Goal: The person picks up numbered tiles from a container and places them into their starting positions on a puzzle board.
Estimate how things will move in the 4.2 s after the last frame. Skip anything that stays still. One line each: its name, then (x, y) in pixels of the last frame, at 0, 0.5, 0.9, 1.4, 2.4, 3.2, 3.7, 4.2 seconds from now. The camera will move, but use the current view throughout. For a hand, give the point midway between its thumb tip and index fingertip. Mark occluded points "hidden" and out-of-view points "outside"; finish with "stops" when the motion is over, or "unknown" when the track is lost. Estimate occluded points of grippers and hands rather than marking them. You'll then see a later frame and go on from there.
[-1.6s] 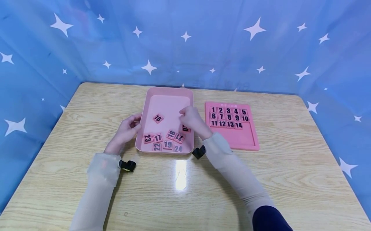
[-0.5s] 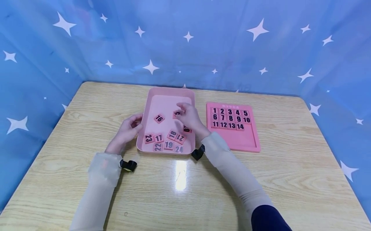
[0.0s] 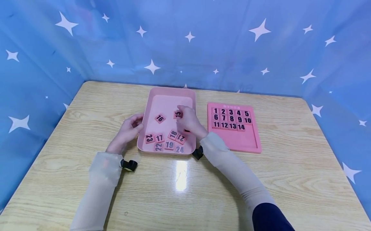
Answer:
pink number 15 tile: (178, 115) (176, 116) (175, 116) (175, 117) (232, 116) (252, 127) stops
right hand: (182, 112) (181, 114) (180, 117) (180, 119) (236, 119) (258, 131) stops

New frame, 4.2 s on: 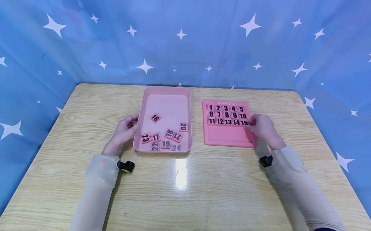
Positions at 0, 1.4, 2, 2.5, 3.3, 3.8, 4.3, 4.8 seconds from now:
right hand: (252, 126) (205, 117) (177, 128) (171, 131) (160, 105) (158, 110) unknown

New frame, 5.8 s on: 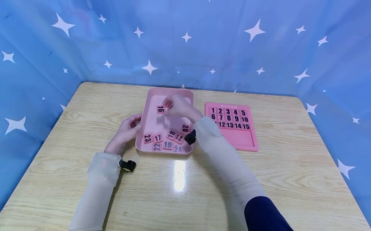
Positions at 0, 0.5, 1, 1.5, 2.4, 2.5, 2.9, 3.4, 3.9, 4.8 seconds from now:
pink number 16 tile: (161, 110) (185, 108) (214, 126) (216, 136) (216, 136) (216, 135) (215, 132) stops
right hand: (168, 111) (193, 110) (221, 128) (224, 137) (222, 139) (221, 138) (221, 135) (221, 134) (195, 128) (162, 137)

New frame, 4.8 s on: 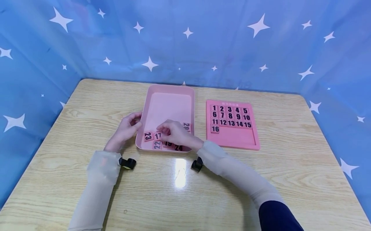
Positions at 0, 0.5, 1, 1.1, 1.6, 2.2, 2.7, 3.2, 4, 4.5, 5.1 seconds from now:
pink number 17 tile: (158, 136) (159, 135) (175, 123) (184, 122) (223, 128) stops
right hand: (163, 135) (163, 135) (181, 125) (190, 123) (229, 129) (231, 131) (229, 131) (221, 123) (178, 127) (177, 131) (178, 134)

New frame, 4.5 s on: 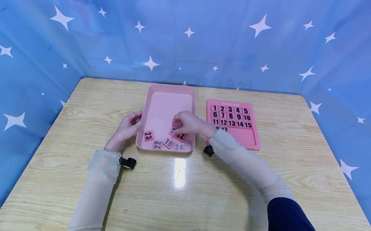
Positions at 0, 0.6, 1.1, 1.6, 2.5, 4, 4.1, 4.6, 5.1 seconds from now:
pink number 18 tile: (173, 131) (174, 131) (184, 122) (226, 127) (236, 132) (233, 131) stops
right hand: (178, 131) (179, 134) (189, 124) (232, 130) (240, 137) (230, 125) (218, 126) (177, 143) (174, 145)

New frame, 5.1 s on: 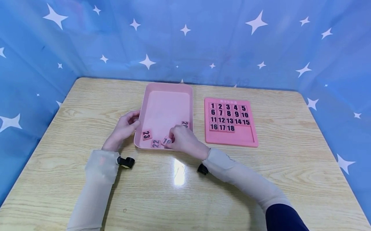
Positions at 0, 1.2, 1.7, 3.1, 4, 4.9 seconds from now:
pink number 19 tile: (167, 142) (227, 123) (243, 129) (239, 129) stops
right hand: (172, 144) (232, 126) (248, 131) (246, 129) (188, 123) (183, 122)

